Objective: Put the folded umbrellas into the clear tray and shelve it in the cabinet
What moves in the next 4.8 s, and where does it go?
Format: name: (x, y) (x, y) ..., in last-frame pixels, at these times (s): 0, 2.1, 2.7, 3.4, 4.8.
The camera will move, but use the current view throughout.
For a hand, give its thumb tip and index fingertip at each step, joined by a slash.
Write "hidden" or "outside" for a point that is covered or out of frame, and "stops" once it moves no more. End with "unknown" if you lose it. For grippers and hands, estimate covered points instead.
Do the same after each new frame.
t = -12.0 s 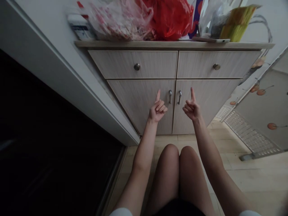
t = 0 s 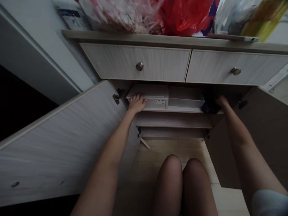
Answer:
light wood cabinet door: (72, 150) (122, 138) (149, 119) (147, 113) (148, 114)
light wood cabinet door: (254, 141) (255, 145) (218, 122) (214, 115) (217, 117)
white storage box: (149, 97) (152, 103) stops
left hand: (146, 99)/(144, 95) (100, 178)/(100, 166) (174, 120)/(174, 117) (178, 106)/(177, 104) (174, 98)/(174, 110)
right hand: (212, 96)/(216, 96) outside (196, 119)/(196, 111) (186, 104)/(189, 97) (192, 98)/(191, 109)

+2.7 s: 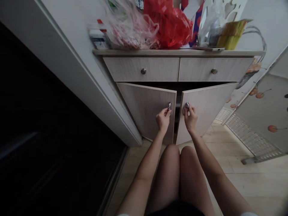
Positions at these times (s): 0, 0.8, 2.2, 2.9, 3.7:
light wood cabinet door: (151, 112) (149, 108) (150, 108) (149, 110) (144, 113)
light wood cabinet door: (205, 111) (203, 107) (204, 108) (204, 109) (212, 113)
left hand: (170, 111)/(169, 109) (173, 101)/(173, 100) (169, 94)/(170, 104) (172, 105)/(172, 106) (156, 126)/(156, 125)
right hand: (186, 109)/(187, 103) (180, 100)/(183, 94) (184, 93)/(184, 103) (183, 103)/(181, 104) (204, 125)/(202, 124)

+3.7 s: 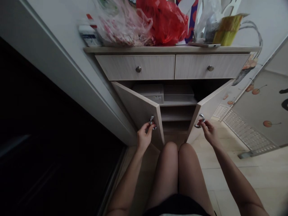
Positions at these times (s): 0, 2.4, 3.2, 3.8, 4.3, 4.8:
light wood cabinet door: (140, 113) (93, 129) stops
light wood cabinet door: (208, 110) (243, 122) stops
clear plastic tray: (179, 94) (179, 94) (179, 95) (182, 96) (182, 121) (180, 133)
left hand: (153, 125)/(153, 124) (140, 116)/(138, 113) (168, 94)/(168, 97) (169, 98)/(170, 101) (163, 132)/(165, 130) (162, 145)/(164, 145)
right hand: (201, 122)/(198, 122) (240, 121)/(240, 123) (191, 93)/(192, 95) (200, 98)/(200, 99) (203, 130)/(202, 132) (202, 143)/(201, 145)

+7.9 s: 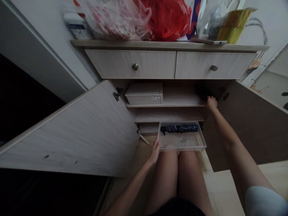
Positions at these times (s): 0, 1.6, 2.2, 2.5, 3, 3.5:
navy patterned folded umbrella: (202, 94) (182, 133) (181, 134) stops
black folded umbrella: hidden (209, 95) (209, 95) (209, 95) (207, 95) (203, 100)
right hand: (204, 101)/(207, 98) (198, 133)/(196, 131) (198, 136)/(192, 133) (201, 112)/(202, 108) (207, 102)/(207, 100) (210, 103)/(211, 101)

